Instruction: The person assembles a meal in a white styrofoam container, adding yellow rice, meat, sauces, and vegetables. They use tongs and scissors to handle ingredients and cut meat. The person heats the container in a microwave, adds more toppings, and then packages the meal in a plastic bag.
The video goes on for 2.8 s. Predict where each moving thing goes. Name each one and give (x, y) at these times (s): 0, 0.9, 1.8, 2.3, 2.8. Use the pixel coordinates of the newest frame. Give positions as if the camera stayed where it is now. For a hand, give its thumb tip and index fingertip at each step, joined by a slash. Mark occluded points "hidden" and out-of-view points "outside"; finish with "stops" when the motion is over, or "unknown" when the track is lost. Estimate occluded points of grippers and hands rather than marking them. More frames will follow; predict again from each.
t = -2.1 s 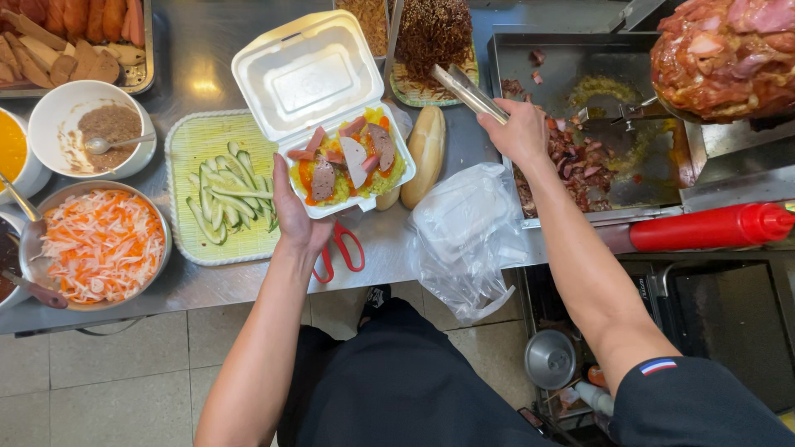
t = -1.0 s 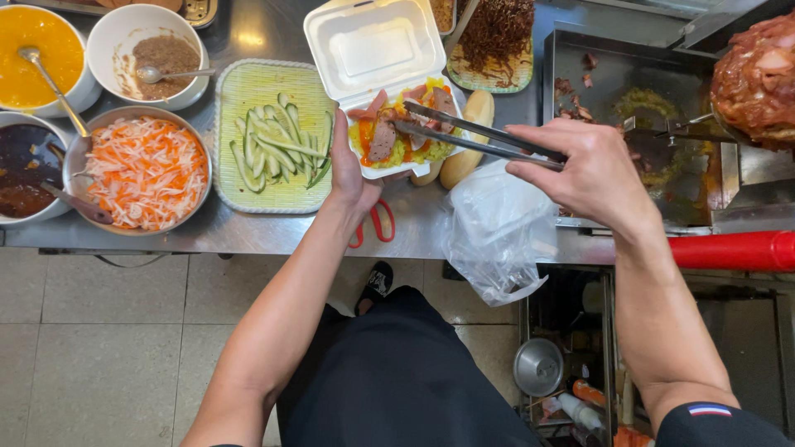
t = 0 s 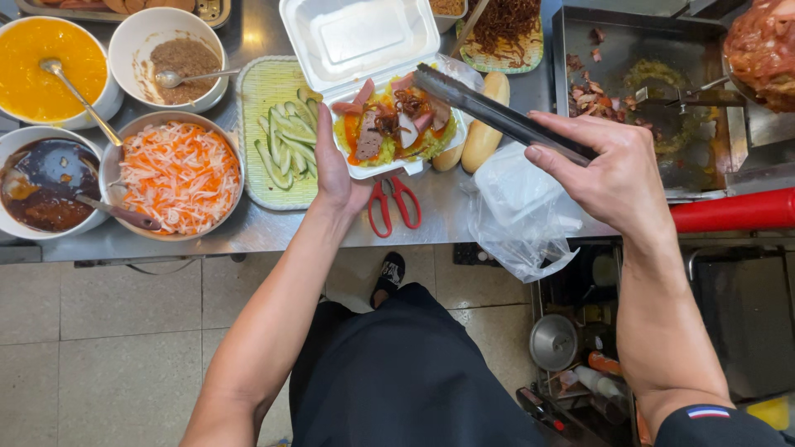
white styrofoam meal container: (375, 82) (373, 60) (365, 89) (241, 144) (172, 167)
metal tongs: (503, 118) (540, 60) (491, 135) (380, 190) (298, 208)
left hand: (321, 104)/(376, 79) (324, 91)/(370, 71) (305, 118)/(352, 104) (186, 180)/(229, 169) (114, 204)/(159, 198)
right hand: (529, 153)/(537, 112) (541, 82)/(556, 61) (536, 169)/(535, 128) (431, 231)/(421, 170) (338, 251)/(328, 197)

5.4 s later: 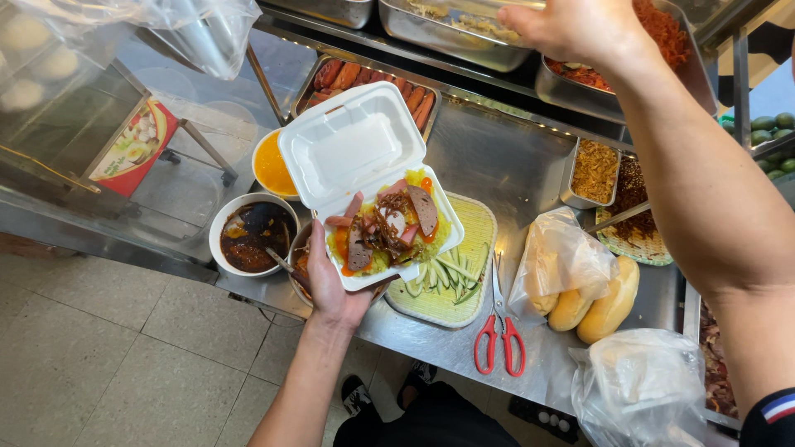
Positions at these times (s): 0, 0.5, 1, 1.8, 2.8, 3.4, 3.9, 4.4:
white styrofoam meal container: (369, 189) (391, 195) (412, 208) (454, 186) (406, 192) (389, 196) (373, 199) (417, 208)
metal tongs: hidden (541, 197) (521, 279) (563, 318) hidden (495, 19) (583, 66) (574, 274)
left hand: (314, 222)/(346, 218) (342, 216)/(370, 222) (372, 218)/(399, 227) (398, 190)/(439, 174) (358, 212)/(392, 203) (340, 219)/(373, 215) (326, 220)/(369, 208) (399, 243)/(415, 205)

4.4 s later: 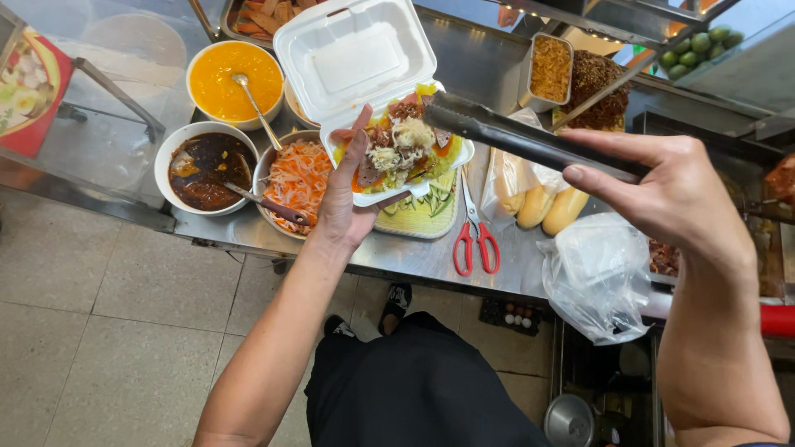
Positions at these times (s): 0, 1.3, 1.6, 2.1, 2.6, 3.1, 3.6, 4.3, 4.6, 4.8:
white styrofoam meal container: (373, 104) (428, 92) (436, 99) (432, 102) (421, 106) (385, 108) (404, 126) (457, 103) (463, 95) (466, 85)
metal tongs: (534, 143) hidden hidden (555, 157) (543, 161) (516, 128) (579, 112) (566, 89) (583, 85) (587, 100)
left hand: (357, 138)/(372, 107) (408, 125)/(417, 102) (417, 124)/(430, 107) (424, 132)/(432, 110) (424, 157)/(420, 117) (377, 146)/(388, 115) (380, 159)/(399, 139) (424, 119)/(447, 113) (430, 101)/(457, 101) (429, 92)/(462, 91)

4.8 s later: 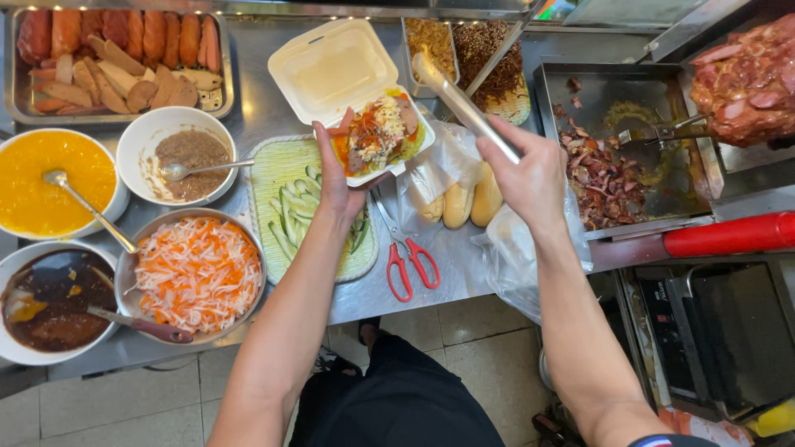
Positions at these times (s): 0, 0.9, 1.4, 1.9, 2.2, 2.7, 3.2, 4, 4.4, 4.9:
white styrofoam meal container: (353, 104) (274, 142) (124, 256) (129, 396) (178, 425) outside outside outside outside outside
metal tongs: (470, 112) (431, 152) (325, 211) (342, 251) stops
sauce ladle with dark handle: (117, 318) (117, 318) (117, 318) (117, 318) (181, 338) (148, 346) (123, 354) outside outside outside
left hand: (311, 126)/(353, 108) (215, 184)/(272, 148) (58, 326)/(115, 295) outside outside/(181, 440) outside outside outside outside outside
right hand: (480, 145)/(493, 119) (444, 191)/(453, 170) (357, 224)/(367, 198) (287, 275)/(283, 257) (253, 285)/(246, 249) (211, 269)/(199, 259) (189, 247)/(184, 243) (229, 402)/(225, 382) (227, 422)/(224, 396) outside

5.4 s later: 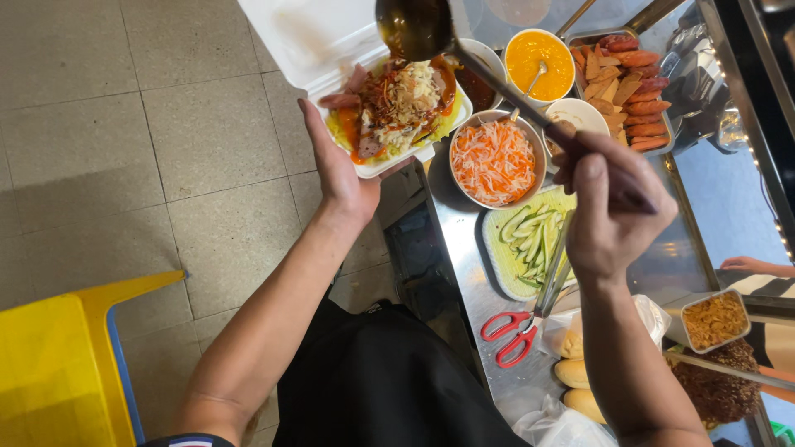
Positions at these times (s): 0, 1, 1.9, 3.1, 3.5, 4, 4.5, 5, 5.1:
white styrofoam meal container: (358, 65) (496, 104) (609, 283) (604, 346) outside (583, 348) (597, 346) (602, 353) (603, 353)
sauce ladle with dark handle: (507, 92) hidden outside outside hidden hidden hidden hidden hidden
clear plastic bag holding a foam box: (562, 427) (562, 427) (562, 427) (562, 427) (670, 379) (696, 373) (649, 335) (654, 341) (654, 340)
left hand: (301, 106)/(347, 77) (424, 98)/(463, 127) (600, 237)/(603, 257) (620, 311)/(611, 305) (593, 395)/(609, 378) (630, 348)/(644, 319) (619, 310)/(603, 320) (616, 342)/(594, 348) (614, 341)/(594, 348)
right hand: (594, 151)/(588, 133) (580, 82)/(546, 75) (656, 321)/(620, 285) (639, 373)/(626, 350) outside (612, 374)/(598, 350) (622, 371)/(616, 357) (629, 373)/(616, 362) (628, 373)/(617, 361)

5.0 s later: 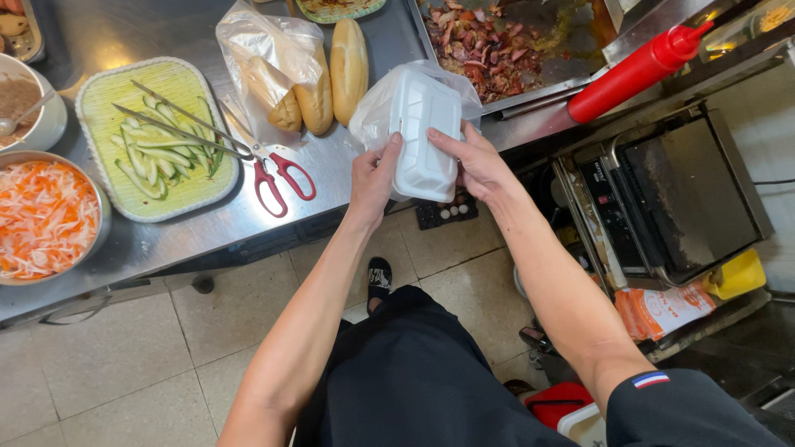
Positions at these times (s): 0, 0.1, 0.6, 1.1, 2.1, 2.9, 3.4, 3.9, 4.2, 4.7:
white styrofoam meal container: (425, 137) (424, 135) (414, 146) (414, 107) (423, 111) (476, 109) stops
clear plastic bag holding a foam box: (383, 112) (382, 111) (383, 107) (402, 112) (417, 115) (518, 113) stops
left hand: (396, 140)/(411, 152) (394, 141)/(411, 153) (388, 153)/(345, 103) (402, 145)/(386, 118) (444, 132)/(412, 90) outside outside outside outside outside
right hand: (432, 132)/(440, 116) (432, 134)/(439, 116) (421, 143)/(433, 125) (413, 106)/(462, 89) (461, 141)/(465, 123) outside outside outside outside outside

